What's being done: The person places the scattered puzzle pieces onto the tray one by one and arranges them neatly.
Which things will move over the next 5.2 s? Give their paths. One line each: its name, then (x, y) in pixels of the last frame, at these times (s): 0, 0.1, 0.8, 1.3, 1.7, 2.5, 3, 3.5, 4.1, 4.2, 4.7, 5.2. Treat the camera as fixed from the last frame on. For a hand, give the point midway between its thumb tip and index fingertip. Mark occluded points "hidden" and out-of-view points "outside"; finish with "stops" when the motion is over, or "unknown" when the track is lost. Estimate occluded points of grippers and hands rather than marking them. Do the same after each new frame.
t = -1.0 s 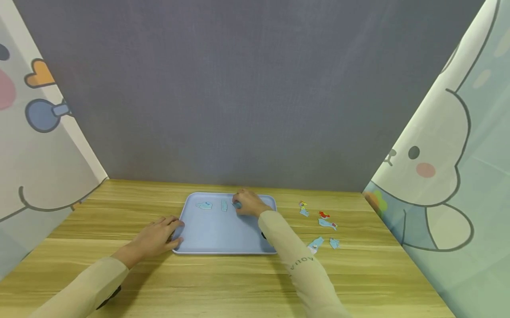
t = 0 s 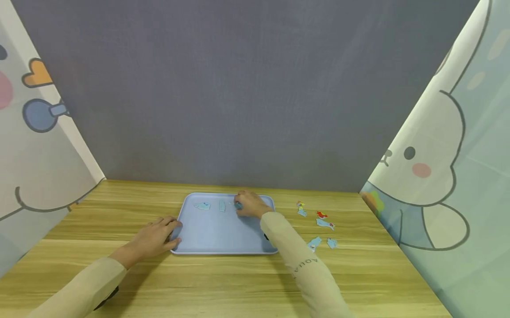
right hand: (234, 211) (235, 212) (245, 215) (260, 221) (274, 226) (298, 241) (307, 249) (314, 251) stops

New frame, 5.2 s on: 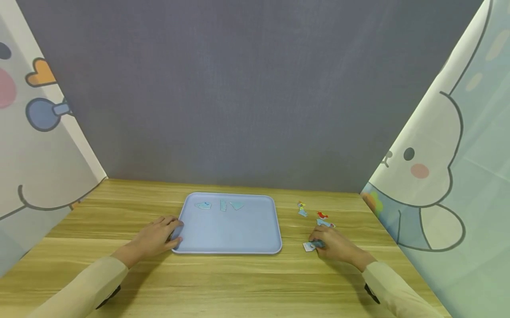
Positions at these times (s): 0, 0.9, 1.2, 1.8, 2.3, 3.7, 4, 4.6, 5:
white and blue puzzle piece: (312, 246) (306, 238) (302, 232) (285, 220) (274, 216) (256, 206) stops
right hand: (316, 251) (309, 243) (304, 237) (288, 224) (275, 220) (257, 209) stops

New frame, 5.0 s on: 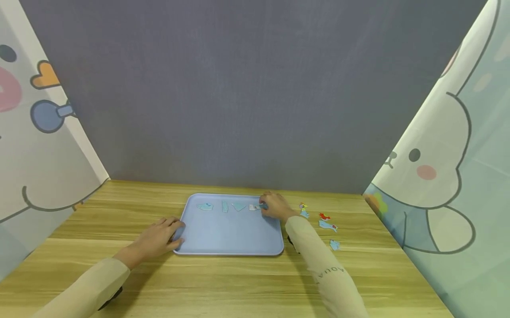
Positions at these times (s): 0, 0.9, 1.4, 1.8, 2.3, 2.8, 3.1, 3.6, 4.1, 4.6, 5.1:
right hand: (260, 210) (281, 210) (295, 212) (302, 212) (304, 214) (304, 213) (303, 213) (302, 214) (302, 215) (299, 213) (293, 214)

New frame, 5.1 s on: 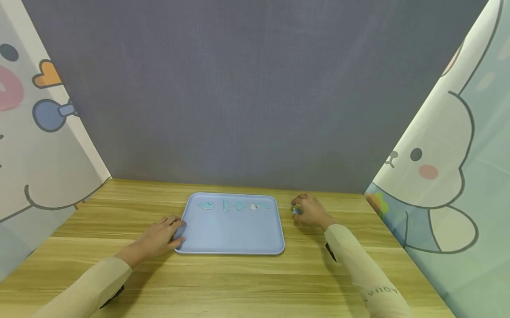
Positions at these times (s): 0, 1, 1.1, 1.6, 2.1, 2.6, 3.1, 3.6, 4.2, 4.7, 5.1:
yellow and blue puzzle piece: (296, 210) (269, 214) (265, 213) (245, 215) (229, 217) (215, 218) (206, 219) (203, 220) stops
right hand: (294, 213) (264, 218) (260, 218) (239, 220) (223, 223) (208, 225) (199, 227) (195, 228) (192, 231) (192, 230) (195, 228)

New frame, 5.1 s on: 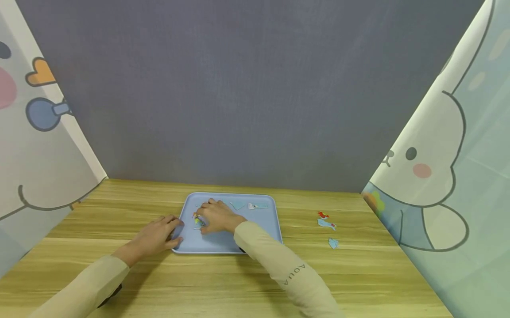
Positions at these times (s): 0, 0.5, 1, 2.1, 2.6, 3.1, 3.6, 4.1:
right hand: (193, 228) (209, 228) (228, 228) (276, 225) (296, 223) (312, 222) (321, 221) (325, 221)

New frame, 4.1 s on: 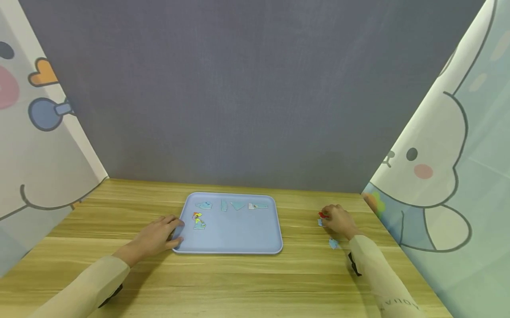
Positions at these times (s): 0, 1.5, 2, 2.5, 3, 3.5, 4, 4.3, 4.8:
red puzzle piece: (323, 215) (322, 213) (323, 213) (319, 213) (310, 216) (298, 217) (284, 219) (274, 221) (258, 223)
right hand: (325, 221) (322, 219) (323, 219) (319, 219) (310, 221) (298, 223) (282, 224) (273, 227) (254, 230)

